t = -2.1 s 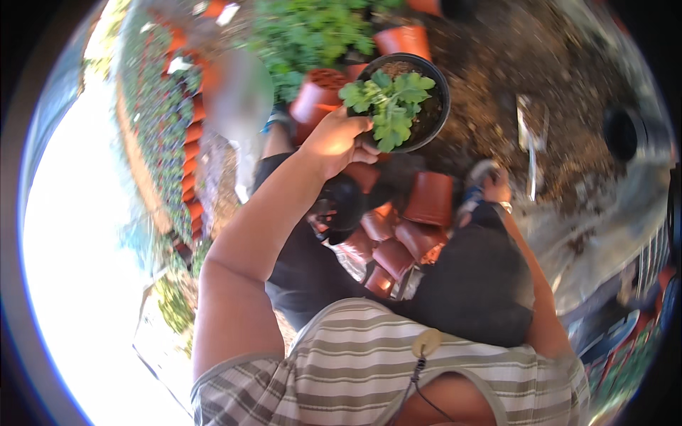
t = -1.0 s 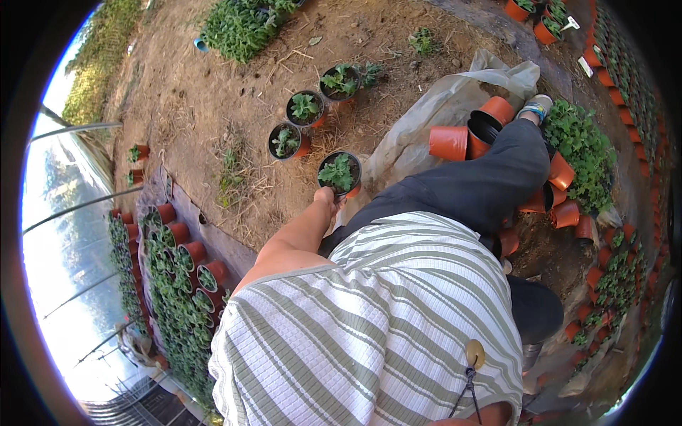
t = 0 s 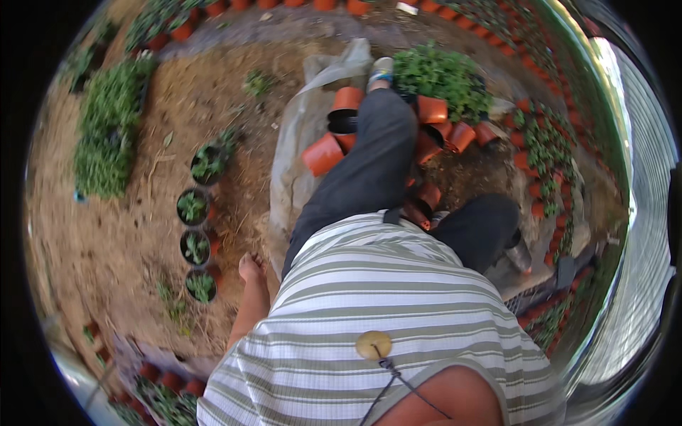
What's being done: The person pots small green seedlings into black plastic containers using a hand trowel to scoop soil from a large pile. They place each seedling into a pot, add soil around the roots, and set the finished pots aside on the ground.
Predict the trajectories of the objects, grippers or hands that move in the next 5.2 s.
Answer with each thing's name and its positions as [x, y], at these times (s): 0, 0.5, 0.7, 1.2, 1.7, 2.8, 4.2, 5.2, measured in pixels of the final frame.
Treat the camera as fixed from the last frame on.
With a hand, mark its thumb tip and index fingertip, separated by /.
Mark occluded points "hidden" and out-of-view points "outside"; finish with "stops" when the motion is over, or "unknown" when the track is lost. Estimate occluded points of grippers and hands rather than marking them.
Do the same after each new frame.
orange plastic pot with black interior: [428, 196] [428, 196] [428, 196] [420, 195] [415, 186] [441, 195] [445, 192] [449, 197]
metal hand trowel: [470, 215] [470, 215] [470, 215] [470, 215] [466, 214] [496, 184] [456, 236] [466, 214]
left hand: [246, 251]/[248, 249] [420, 117]/[421, 113] [444, 186]/[444, 183] [412, 196]/[424, 192] [416, 180]/[419, 175] [442, 183]/[442, 180] [442, 185]/[446, 179] [448, 191]/[455, 181]
right hand: [398, 156]/[396, 153] [418, 284]/[414, 286] [415, 279]/[410, 280] [416, 261]/[413, 262] [439, 232]/[441, 233] [497, 195]/[497, 199] [443, 256]/[437, 256] [456, 233]/[456, 234]

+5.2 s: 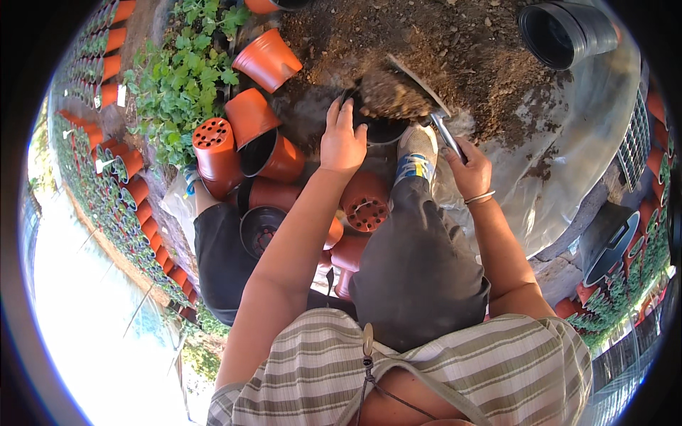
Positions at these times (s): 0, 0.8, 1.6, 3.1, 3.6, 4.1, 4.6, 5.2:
orange plastic pot with black interior: [377, 120] [365, 122] [375, 118] [356, 123] [372, 111] stops
metal hand trowel: [428, 102] [439, 89] stops
small leafy green seedling: hidden hidden hidden [188, 95] [311, 102] [321, 136] [334, 145] [355, 132]
left hand: [362, 127]/[348, 100] [349, 136]/[346, 136] [185, 229]/[182, 224] [177, 101]/[177, 92] [273, 115]/[279, 99] [342, 136]/[339, 120] [351, 140]/[341, 114] [344, 133]/[342, 110]
right hand: [448, 148]/[453, 138] [441, 138]/[445, 130] [372, 133]/[361, 123] [361, 121]/[347, 105] [338, 138]/[334, 94] [360, 149]/[350, 110] [363, 134]/[356, 115] [365, 128]/[361, 108]

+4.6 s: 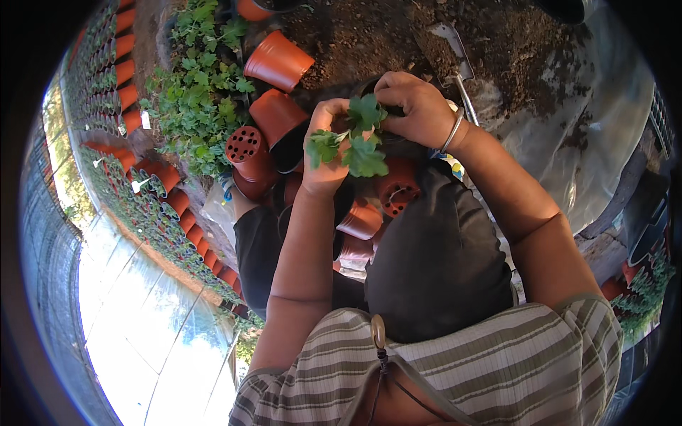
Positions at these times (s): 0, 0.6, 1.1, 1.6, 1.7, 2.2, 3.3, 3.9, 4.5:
metal hand trowel: [455, 61] [455, 61] [455, 61] [455, 61] [455, 61] [455, 61] [458, 52] [422, 68] [460, 30]
small leafy green seedling: [353, 136] [373, 121] [358, 142] [345, 130] [345, 127] [345, 135] [388, 115] [396, 122] [394, 118]
left hand: [368, 129]/[354, 105] [363, 123]/[356, 100] [368, 115]/[363, 99] [364, 111]/[362, 99] [368, 116]/[370, 99] [369, 121]/[362, 108] [393, 114]/[390, 102] [390, 123]/[394, 108] [388, 115]/[391, 102]
right hand: [381, 122]/[370, 103] [382, 115]/[376, 95] [394, 122]/[380, 106] [385, 130]/[379, 103] [383, 128]/[379, 101] [441, 101]/[441, 85] [464, 87]/[466, 84] [459, 117]/[460, 91] [462, 51]/[463, 45]

